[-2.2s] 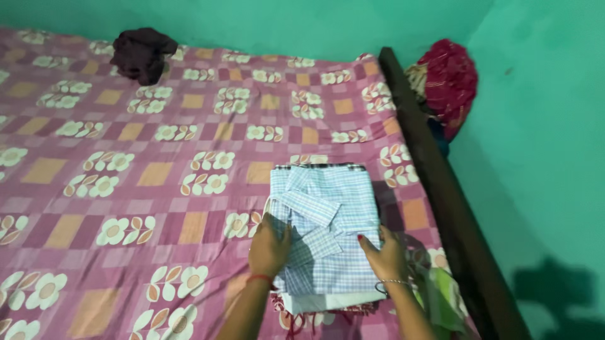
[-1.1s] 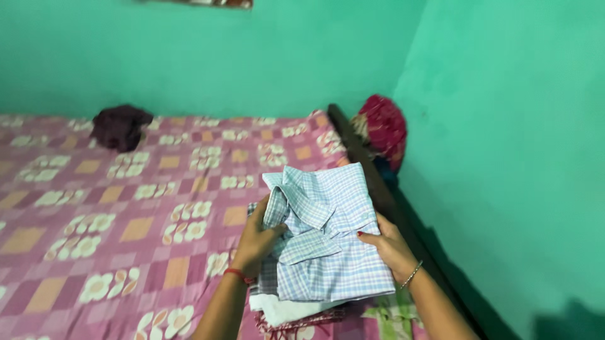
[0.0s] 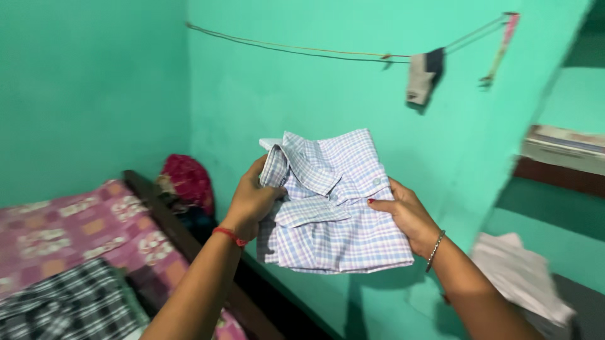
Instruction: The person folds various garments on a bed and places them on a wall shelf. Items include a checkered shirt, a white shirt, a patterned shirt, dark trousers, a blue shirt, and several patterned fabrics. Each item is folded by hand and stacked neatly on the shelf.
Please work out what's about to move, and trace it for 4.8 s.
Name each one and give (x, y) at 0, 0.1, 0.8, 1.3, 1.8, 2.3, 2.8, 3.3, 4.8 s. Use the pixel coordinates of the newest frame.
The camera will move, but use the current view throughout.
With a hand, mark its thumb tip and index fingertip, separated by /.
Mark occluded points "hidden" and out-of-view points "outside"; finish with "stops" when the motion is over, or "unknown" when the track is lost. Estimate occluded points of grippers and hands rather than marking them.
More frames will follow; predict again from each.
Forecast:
light blue checkered shirt: (331, 205) (369, 206) (522, 162) outside outside outside outside stops
left hand: (284, 192)/(276, 154) (312, 189)/(305, 150) (467, 169)/(477, 129) (542, 133)/(543, 111) (554, 109)/(549, 96) (542, 165)/(533, 161) (582, 148)/(564, 137) (566, 144)/(546, 119) (21, 153)/outside
right hand: (370, 204)/(364, 180) (402, 207)/(395, 181) (591, 217)/(591, 190) outside outside outside outside (601, 149)/outside (100, 143)/(120, 124)

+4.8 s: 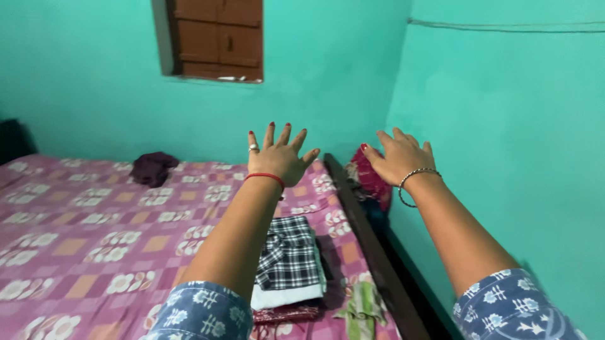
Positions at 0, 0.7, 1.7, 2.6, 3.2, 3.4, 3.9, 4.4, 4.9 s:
black and white plaid shirt: (285, 253) (285, 253) (308, 240) (387, 182) outside outside hidden hidden hidden
left hand: (316, 151)/(303, 127) (280, 221)/(265, 206) (283, 234)/(276, 221) (345, 168)/(346, 139) outside outside unknown
right hand: (365, 149)/(381, 132) (329, 221)/(338, 211) (335, 242)/(339, 227) (438, 185)/(450, 154) outside outside unknown

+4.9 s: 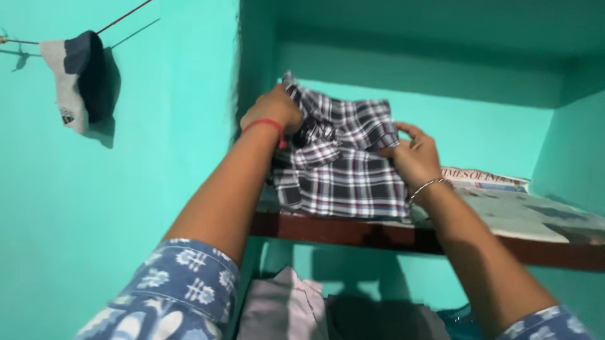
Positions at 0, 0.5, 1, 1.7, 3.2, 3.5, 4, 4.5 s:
black and white plaid shirt: (340, 159) (338, 174) (316, 155) stops
left hand: (289, 116)/(280, 93) (318, 159)/(307, 153) (314, 150)/(297, 154) outside unknown
right hand: (383, 152)/(391, 125) (342, 158)/(345, 155) (334, 158)/(340, 145) (74, 197)/(104, 160) unknown

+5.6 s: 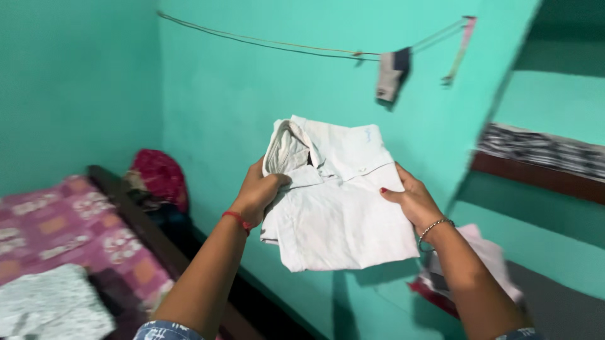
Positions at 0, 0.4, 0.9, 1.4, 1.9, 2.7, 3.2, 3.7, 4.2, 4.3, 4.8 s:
plain white shirt: (336, 196) (448, 193) (511, 175) (535, 160) (510, 180) (493, 148) stops
left hand: (286, 180)/(287, 158) (404, 172)/(405, 146) (458, 145)/(459, 118) (494, 122)/(502, 104) (541, 144)/(519, 141) (559, 145)/(536, 141) (463, 162)/(441, 143) (259, 182)/(231, 160) (39, 215)/outside (11, 219)/outside outside
right hand: (380, 193)/(382, 164) (514, 199)/(521, 164) (579, 173)/(596, 137) outside (577, 148)/(590, 141) (562, 145)/(558, 136) (473, 152)/(476, 140) (305, 173)/(308, 155) (135, 195)/(149, 165) (116, 194)/(130, 166) (91, 231)/(99, 211)

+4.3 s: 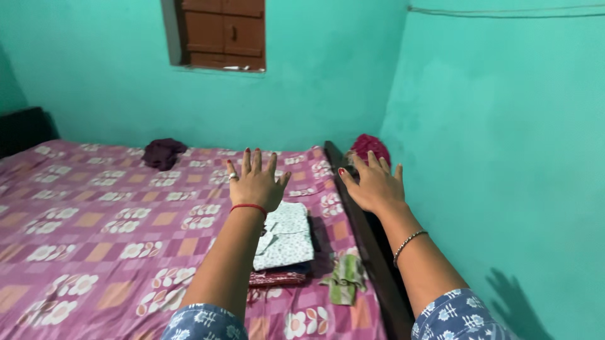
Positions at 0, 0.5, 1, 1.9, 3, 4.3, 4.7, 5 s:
white floral patterned shirt: (283, 236) (283, 236) (283, 236) (281, 190) (281, 162) (492, 198) outside outside
left hand: (288, 173)/(273, 152) (261, 190)/(247, 178) (265, 234)/(251, 226) (260, 220)/(254, 223) (267, 201)/(267, 187) (435, 171)/(445, 161) outside outside
right hand: (343, 173)/(356, 153) (319, 195)/(326, 182) (313, 229)/(324, 227) (309, 227)/(319, 228) (317, 202)/(317, 197) (571, 213)/(575, 195) outside unknown

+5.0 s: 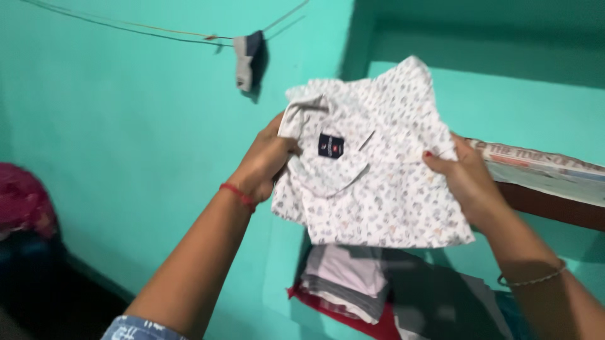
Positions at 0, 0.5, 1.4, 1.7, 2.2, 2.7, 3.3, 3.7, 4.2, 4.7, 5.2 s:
white floral patterned shirt: (369, 162) (410, 111) (411, 132) (412, 130) (427, 124) (427, 124) (427, 124) hidden hidden hidden hidden
left hand: (296, 153)/(307, 111) (347, 78)/(359, 45) (412, 127)/(399, 115) (410, 134)/(394, 120) (394, 131)/(384, 114) (334, 155)/(320, 132) (38, 205)/(12, 162) outside unknown
right hand: (426, 159)/(429, 138) (464, 113)/(467, 94) (409, 126)/(411, 120) (402, 128)/(406, 127) (399, 117)/(397, 112) (353, 130)/(365, 116) (88, 162)/(121, 146) outside outside outside outside

